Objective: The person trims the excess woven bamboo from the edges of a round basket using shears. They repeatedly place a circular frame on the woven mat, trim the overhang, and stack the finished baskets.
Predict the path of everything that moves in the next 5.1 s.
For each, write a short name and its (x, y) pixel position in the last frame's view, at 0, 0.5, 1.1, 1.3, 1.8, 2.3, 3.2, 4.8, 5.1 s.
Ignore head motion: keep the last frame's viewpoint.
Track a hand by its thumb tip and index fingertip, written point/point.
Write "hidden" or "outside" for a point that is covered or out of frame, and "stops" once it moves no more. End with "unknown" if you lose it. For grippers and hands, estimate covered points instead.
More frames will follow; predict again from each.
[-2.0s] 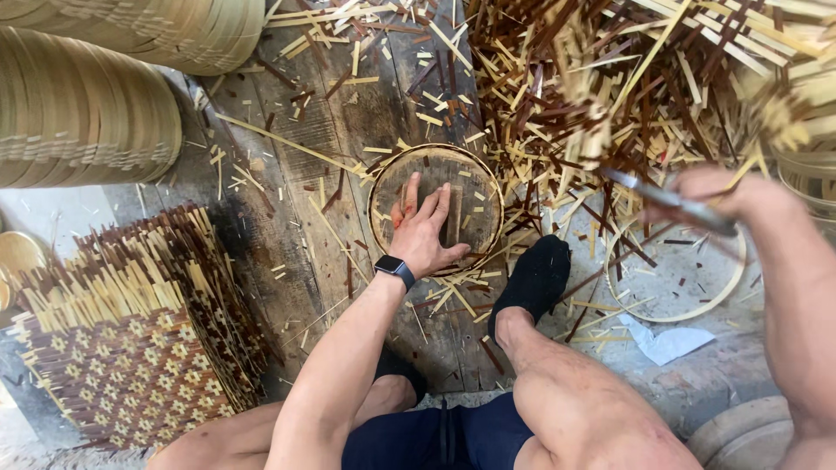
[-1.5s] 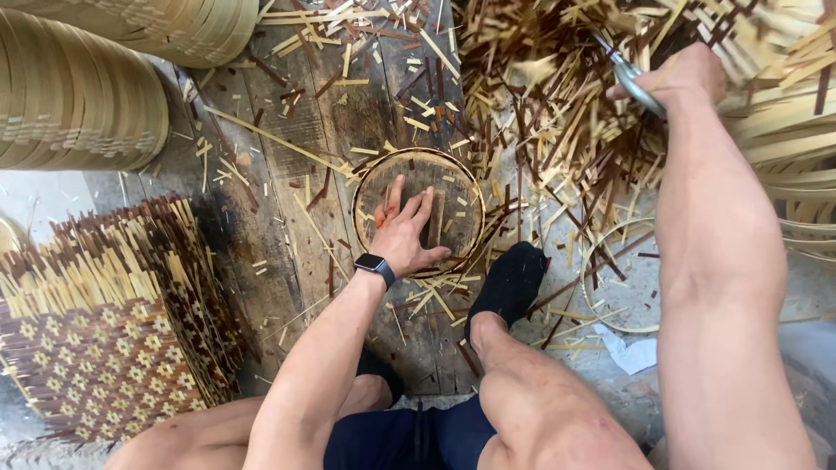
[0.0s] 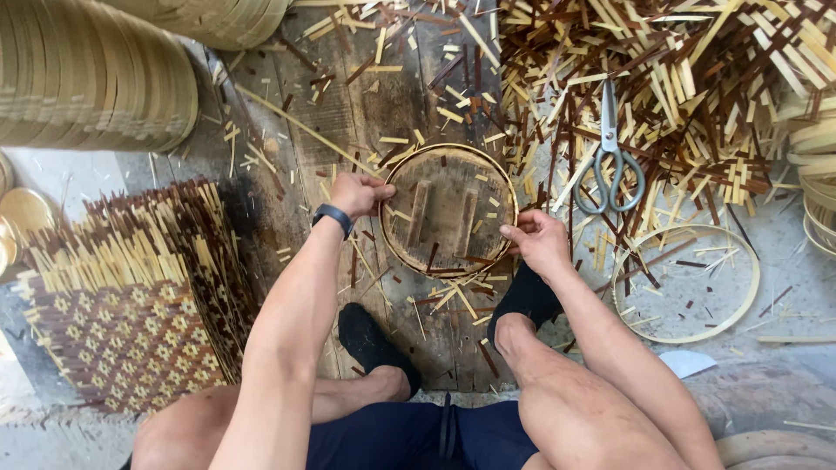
round wooden mold: (447, 210) (456, 182) (457, 184) (459, 173) (476, 183) (486, 191) hidden (464, 176) (464, 176)
round woven bamboo basket: (447, 211) (456, 184) (457, 186) (448, 161) (432, 122) (358, 133) (451, 185) hidden hidden
left hand: (393, 189)/(386, 188) (419, 236)/(417, 242) (396, 207)/(397, 208) (411, 202)/(395, 191) (391, 154)/(375, 123) (249, 121)/(283, 122) (401, 151)/(367, 130) outside outside
right hand: (504, 229)/(513, 223) (513, 212)/(520, 210) (553, 188)/(561, 181) (477, 214)/(509, 173) (493, 216)/(485, 177) (543, 212)/(523, 198) (525, 210)/(520, 213) (518, 242)/(527, 230) (523, 241)/(534, 230)

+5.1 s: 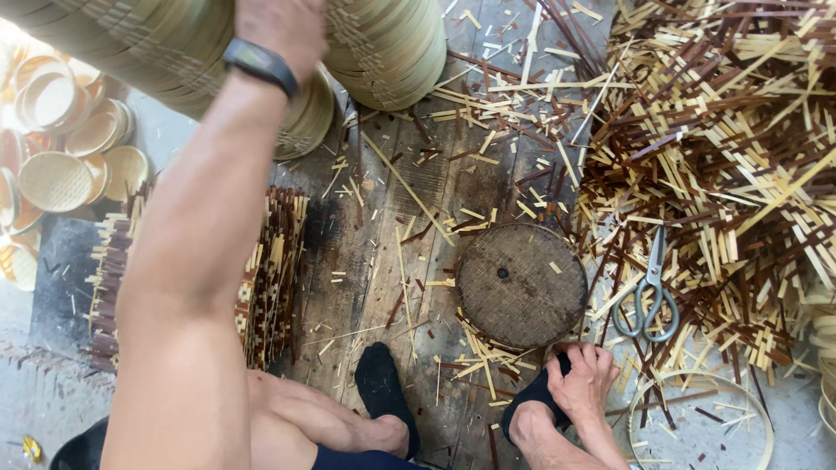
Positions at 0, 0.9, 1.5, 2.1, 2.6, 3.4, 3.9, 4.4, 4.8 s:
brown and cream woven mat: (183, 277) (164, 326) (185, 310) (398, 290) (497, 283) (496, 282) (513, 302) stops
thin bamboo hoop: (700, 426) (700, 426) (700, 426) (700, 426) (700, 426) outside outside outside (525, 457)
left hand: (309, 8)/(311, 8) (275, 332)/(208, 303) (262, 294)/(256, 298) (400, 361)/(427, 332) (431, 291)/(412, 264) (438, 294)/(428, 281) (636, 460)/(674, 450) (493, 324)/(541, 382) (489, 310)/(508, 357)
right hand: (552, 358)/(565, 351) (553, 379)/(549, 373) (545, 372)/(540, 368) (587, 359)/(539, 351) (569, 336)/(571, 326) outside outside (482, 436)/(502, 433) (471, 396)/(495, 373)

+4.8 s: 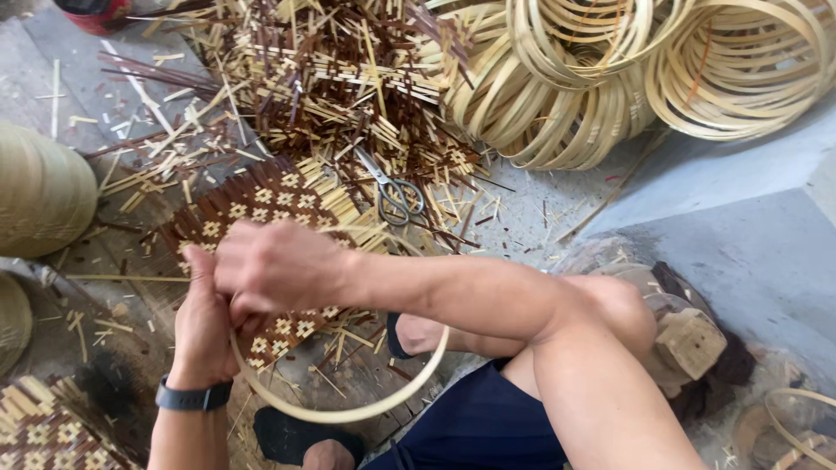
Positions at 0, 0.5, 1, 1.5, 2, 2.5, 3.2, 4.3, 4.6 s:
thin bamboo hoop: (340, 324) (252, 272) (282, 301) (251, 257) (290, 273) (288, 275) (292, 271) (298, 269) (297, 266)
left hand: (195, 252)/(253, 273) (152, 264)/(175, 289) (208, 251)/(212, 281) (162, 280)/(182, 270) (244, 310)/(236, 306) (247, 318)/(238, 313) (248, 311)/(235, 307) (263, 232)/(257, 231) (262, 232)/(261, 235)
right hand: (228, 311)/(231, 282) (327, 168)/(324, 200) (318, 196)/(355, 215) (326, 186)/(325, 211) (344, 237)/(339, 225) (333, 240)/(333, 225) (337, 232)/(342, 225) (306, 345)/(278, 309) (306, 342)/(283, 311)

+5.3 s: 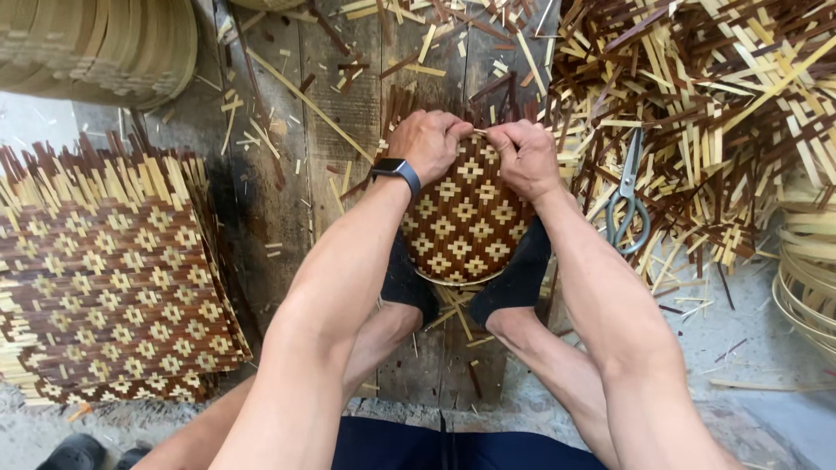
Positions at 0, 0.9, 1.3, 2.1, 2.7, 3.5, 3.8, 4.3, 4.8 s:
round wooden mold: hidden hidden hidden hidden hidden (471, 216) (467, 214) (477, 222) (488, 224)
brown and cream woven mat: (464, 202) (461, 211) (453, 209) (460, 214) (464, 190) (485, 206) (480, 214) (492, 223) (491, 230)
thin bamboo hoop: (464, 208) (462, 210) (457, 212) (464, 219) (464, 190) (469, 222) (467, 218) (477, 226) (488, 228)
left hand: (465, 124)/(459, 127) (449, 128)/(428, 104) (399, 169)/(393, 172) (403, 176)/(399, 186) (383, 195)/(363, 182) (353, 162)/(386, 161) (381, 188)/(381, 183) (346, 186)/(318, 170) (450, 217)/(419, 189)
right hand: (491, 135)/(490, 135) (449, 121)/(448, 128) (402, 148)/(441, 134) (421, 157)/(459, 156) (675, 291)/(701, 267) (610, 205)/(575, 205) (552, 194)/(588, 167) (461, 261)/(480, 185) (470, 228)/(525, 183)

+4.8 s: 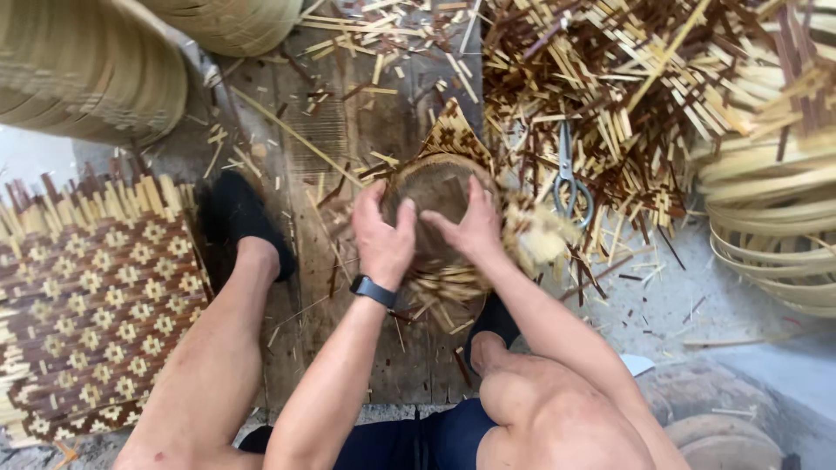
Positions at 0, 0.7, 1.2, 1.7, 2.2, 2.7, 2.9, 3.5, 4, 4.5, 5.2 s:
grey-handled metal shears: (567, 179) (560, 210) (508, 220) (521, 204) (517, 199) (505, 184) (487, 178) (503, 185) (502, 185) (501, 182) (488, 176)
round wooden mold: (444, 211) (431, 191) (426, 192) (430, 197) (424, 204) (428, 208) (427, 210) (419, 212) stops
brown and cream woven mat: (447, 215) (433, 204) (425, 204) (428, 206) (421, 211) (416, 210) (416, 211) (409, 212) (407, 209) (412, 203) (419, 207)
thin bamboo hoop: (444, 214) (431, 193) (426, 195) (431, 200) (425, 207) (428, 211) (427, 212) (420, 214) stops
left hand: (407, 204)/(379, 185) (459, 208)/(403, 166) (457, 212)/(399, 166) (452, 222)/(410, 164) (435, 237)/(419, 170) (423, 246)/(435, 177) (415, 248)/(440, 182) (436, 250)/(426, 186) (424, 253)/(429, 197) (444, 240)/(420, 186) (427, 258)/(441, 200)
right hand: (430, 218)/(474, 176) (559, 245)/(565, 235) (506, 241)/(530, 246) (532, 220)/(540, 208) (529, 213)/(539, 199) (515, 202)/(532, 179) (519, 183)/(523, 187) (527, 193)/(535, 191) (535, 201)/(536, 183) (530, 193)/(530, 194) (507, 189)/(518, 185)

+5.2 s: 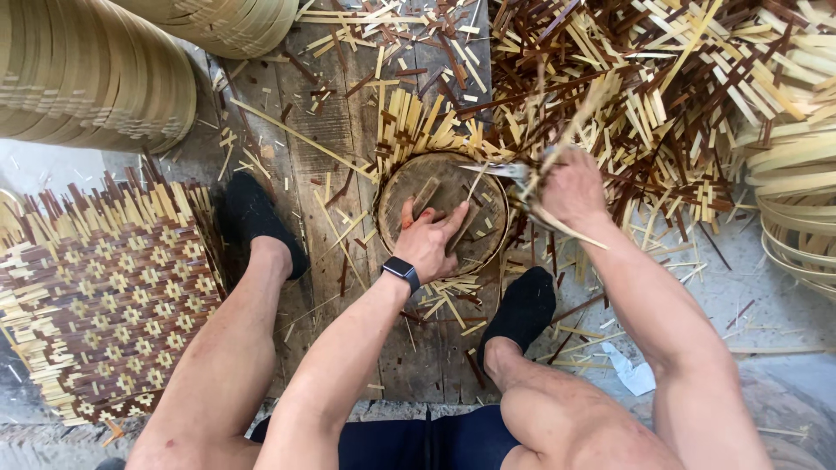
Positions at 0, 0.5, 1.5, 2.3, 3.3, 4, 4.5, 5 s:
grey-handled metal shears: (517, 172) (506, 174) (501, 159) (522, 182) (647, 135) (591, 177) stops
round wooden mold: (441, 213) (441, 214) (450, 218) (447, 234) (458, 239) (449, 243) (444, 245) (449, 235)
brown and cream woven mat: (441, 206) (441, 209) (450, 218) (447, 234) (458, 239) (449, 243) (444, 245) (449, 235)
thin bamboo hoop: (441, 214) (441, 215) (450, 219) (447, 234) (458, 239) (449, 243) (444, 245) (449, 235)
bunch of woven bamboo offcuts: (559, 157) (548, 162) (543, 150) (576, 137) (618, 86) hidden hidden hidden
long pale bamboo strip: hidden hidden hidden hidden hidden (540, 183) (602, 197) (588, 194)
left hand: (451, 258)/(464, 199) (484, 224)/(414, 187) (473, 261)/(461, 183) (433, 276)/(485, 222) (477, 259)/(446, 191) (467, 187)/(467, 177) (394, 217)/(389, 216) (392, 262)/(393, 273)
right hand: (539, 186)/(551, 180) (538, 199)/(549, 184) (545, 185)/(551, 176) (555, 186)/(555, 176) (647, 146)/(675, 162) (507, 236)/(510, 238) (626, 247)/(653, 227) (505, 255)/(512, 247)

